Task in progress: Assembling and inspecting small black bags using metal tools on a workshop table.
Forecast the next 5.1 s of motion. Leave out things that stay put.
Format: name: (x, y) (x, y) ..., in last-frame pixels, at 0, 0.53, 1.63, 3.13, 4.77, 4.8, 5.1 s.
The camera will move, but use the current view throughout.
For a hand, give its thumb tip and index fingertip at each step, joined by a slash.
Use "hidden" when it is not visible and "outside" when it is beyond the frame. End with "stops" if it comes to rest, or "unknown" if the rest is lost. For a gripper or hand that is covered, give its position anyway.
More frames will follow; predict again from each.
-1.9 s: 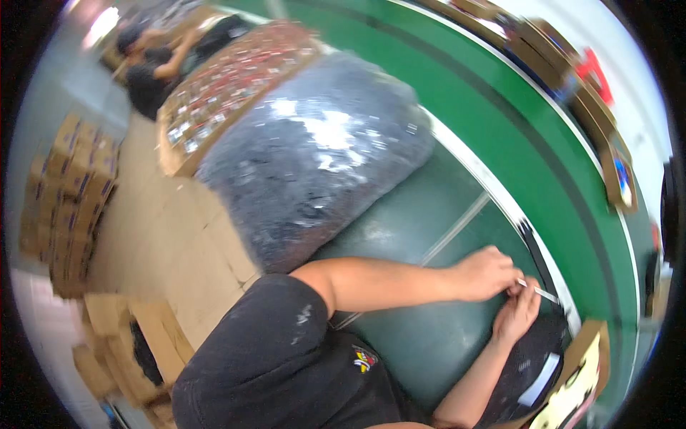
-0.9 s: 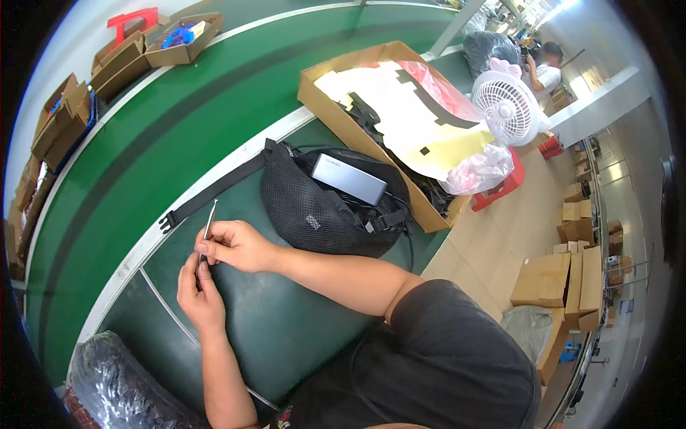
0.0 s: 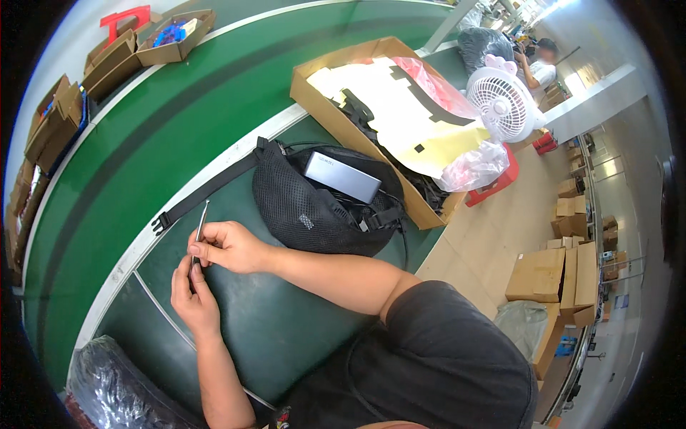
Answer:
thin silver telescopic metal rod: (199, 232) (198, 231) (197, 230) (198, 230) (217, 215) stops
left hand: (193, 267)/(189, 256) (193, 268)/(188, 255) (192, 265)/(188, 253) (192, 266)/(189, 253) (217, 252)/(210, 241) stops

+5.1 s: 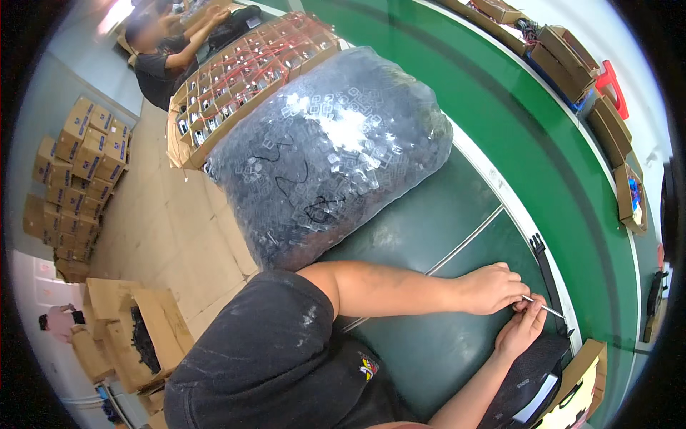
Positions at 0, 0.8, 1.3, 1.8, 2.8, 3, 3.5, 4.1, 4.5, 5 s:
thin silver telescopic metal rod: (540, 305) (540, 306) (540, 306) (541, 306) (530, 291) (527, 251) (515, 246) (510, 234) (525, 249) (525, 247)
left hand: (515, 302)/(522, 296) (515, 301)/(523, 296) (515, 301)/(522, 295) (514, 301)/(522, 295) (510, 283)/(517, 279) (506, 267)/(510, 257) (514, 265)/(517, 259) (518, 250)/(516, 247) (521, 272)/(517, 267) (528, 266)/(520, 264)
right hand: (538, 303)/(531, 297) (536, 302)/(530, 297) (537, 302)/(530, 297) (537, 302)/(530, 296) (521, 286)/(520, 277) (519, 292)/(525, 279) (529, 295)/(528, 285) (505, 289)/(512, 286) (511, 294)/(519, 294) (525, 295)/(521, 293)

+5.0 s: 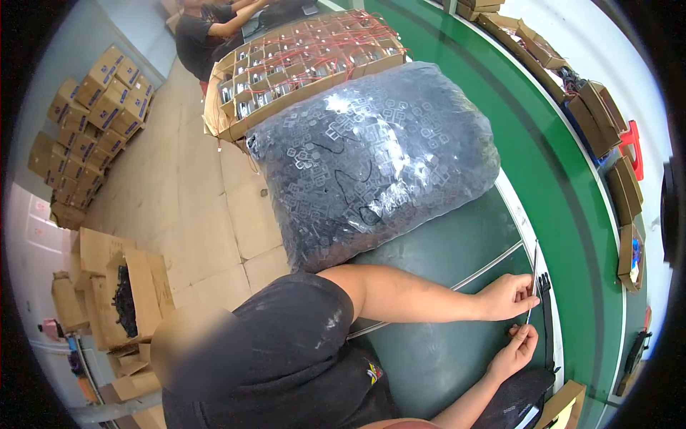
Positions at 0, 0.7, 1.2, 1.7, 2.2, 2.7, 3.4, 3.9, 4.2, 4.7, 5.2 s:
thin silver telescopic metal rod: (534, 284) (530, 285) (531, 290) (532, 289) (532, 290) (532, 291) (534, 292) (532, 295) stops
left hand: (534, 302)/(528, 299) (534, 304)/(526, 301) (536, 306)/(528, 304) (536, 307)/(526, 307) (536, 309)/(528, 308) (537, 311)/(526, 311) (537, 309)/(528, 309) (537, 312)/(527, 313) stops

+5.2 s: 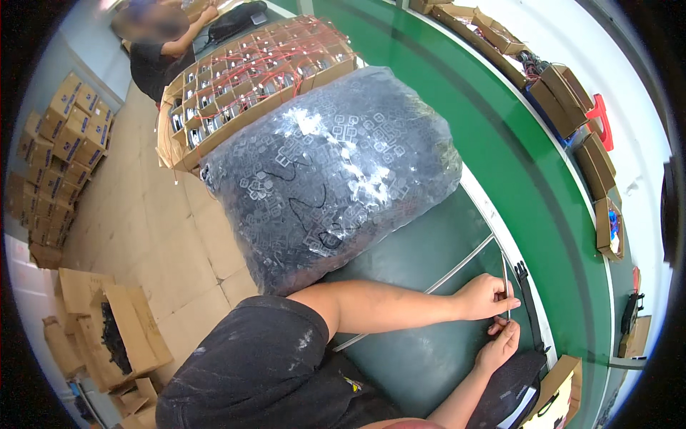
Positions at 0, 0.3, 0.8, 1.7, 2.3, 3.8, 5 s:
left hand: (516, 303)/(506, 305) (517, 303)/(506, 306) (518, 303)/(505, 307) (516, 302)/(509, 306) (512, 315)/(503, 311) stops

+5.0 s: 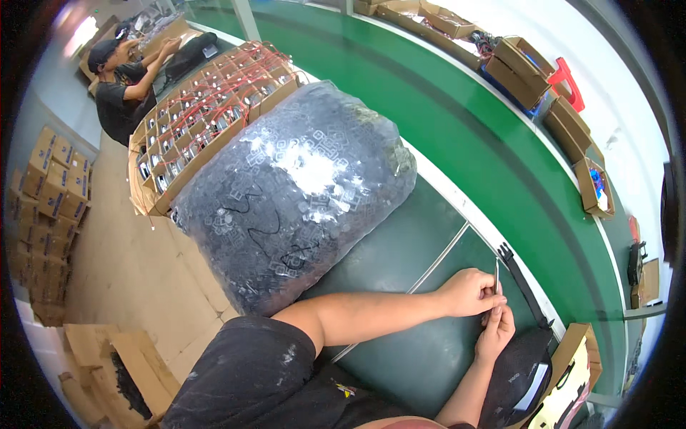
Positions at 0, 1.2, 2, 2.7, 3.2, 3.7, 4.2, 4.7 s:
right hand: (497, 306)/(489, 308) (502, 304)/(499, 298) (495, 310)/(495, 306) stops

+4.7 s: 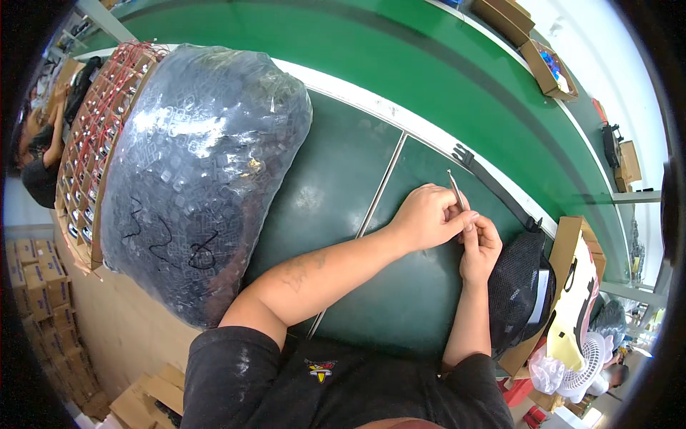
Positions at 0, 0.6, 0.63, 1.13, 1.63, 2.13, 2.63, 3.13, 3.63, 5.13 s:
thin silver telescopic metal rod: (459, 196) (457, 196) (457, 197) (458, 197) (459, 197) (467, 192) (468, 196) stops

